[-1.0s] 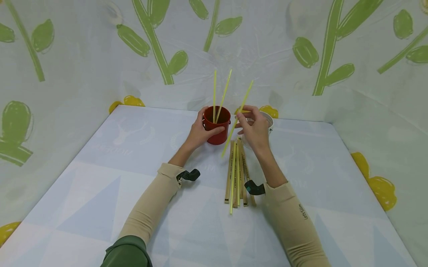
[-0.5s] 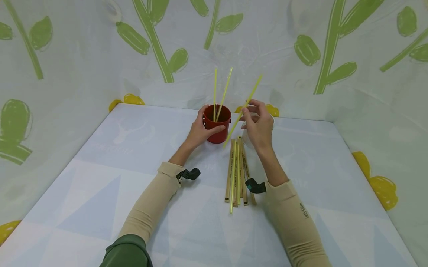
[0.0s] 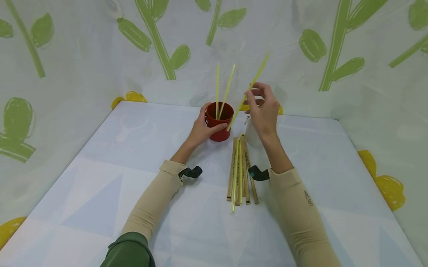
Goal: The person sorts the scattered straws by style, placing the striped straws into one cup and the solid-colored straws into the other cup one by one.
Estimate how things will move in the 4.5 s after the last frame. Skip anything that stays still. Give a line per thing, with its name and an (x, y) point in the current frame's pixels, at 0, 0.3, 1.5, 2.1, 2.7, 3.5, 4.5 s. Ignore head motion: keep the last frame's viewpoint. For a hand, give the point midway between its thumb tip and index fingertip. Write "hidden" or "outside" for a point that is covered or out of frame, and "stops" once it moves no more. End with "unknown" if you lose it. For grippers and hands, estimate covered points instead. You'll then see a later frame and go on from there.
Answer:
yellow plastic straw: (249, 91) (252, 73) (234, 88) (228, 93) stops
right hand: (248, 88) (250, 72) (231, 92) (231, 100) (239, 108) (239, 122) (236, 150)

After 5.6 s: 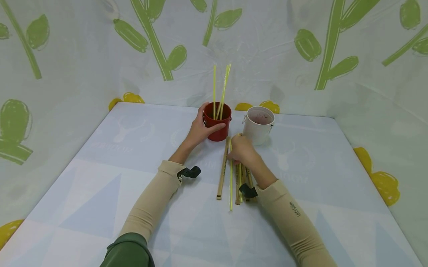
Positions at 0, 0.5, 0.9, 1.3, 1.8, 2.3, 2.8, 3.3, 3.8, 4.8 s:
yellow plastic straw: (231, 175) (231, 175) (232, 174) (233, 170) (238, 162) (237, 153) (237, 145) (238, 142) (239, 139) (243, 120)
right hand: (229, 156) (228, 157) (227, 156) (229, 151) (234, 144) (235, 134) (237, 128) (237, 126) (237, 125) (242, 111)

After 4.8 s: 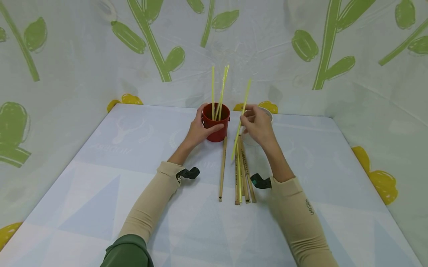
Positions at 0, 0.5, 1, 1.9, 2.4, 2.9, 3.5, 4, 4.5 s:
yellow plastic straw: (241, 120) (243, 113) (246, 107) (245, 104) (242, 97) (242, 95) (239, 74) stops
right hand: (240, 112) (242, 108) (244, 105) (241, 104) (239, 99) (239, 97) (235, 79) (233, 74) (233, 78)

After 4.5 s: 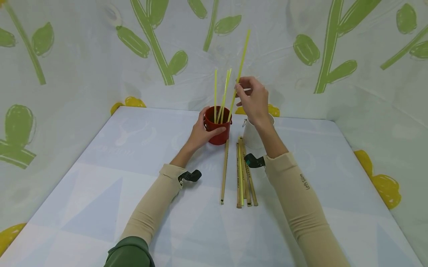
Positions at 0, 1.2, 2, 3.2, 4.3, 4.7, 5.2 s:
yellow plastic straw: (239, 76) (233, 88) (231, 91) (222, 96) stops
right hand: (235, 81) (229, 98) (227, 100) (229, 105) (238, 114) (240, 122) (236, 133)

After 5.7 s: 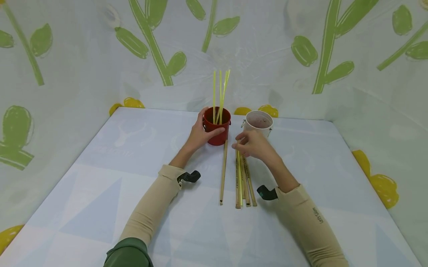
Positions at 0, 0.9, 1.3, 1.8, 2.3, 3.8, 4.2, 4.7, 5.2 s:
yellow plastic straw: (240, 174) (240, 174) (240, 174) (239, 174) (239, 173) (237, 172) (237, 172) (239, 170) (241, 163)
right hand: (233, 144) (232, 151) (234, 154) (235, 156) (233, 156) (233, 164) (232, 165) (233, 163) (236, 155)

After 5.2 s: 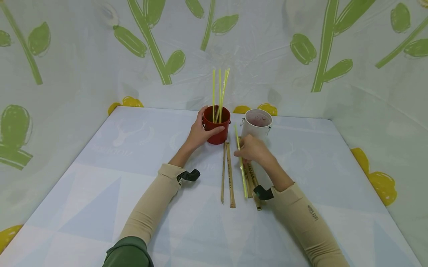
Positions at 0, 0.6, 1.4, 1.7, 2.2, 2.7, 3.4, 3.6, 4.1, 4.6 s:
yellow plastic straw: (241, 162) (241, 153) (239, 138) (238, 131) (237, 116) (239, 87) (236, 77) (233, 83) (229, 91) (225, 96)
right hand: (235, 154) (236, 146) (236, 130) (237, 125) (235, 114) (235, 93) (231, 85) (228, 92) (223, 102) (221, 102)

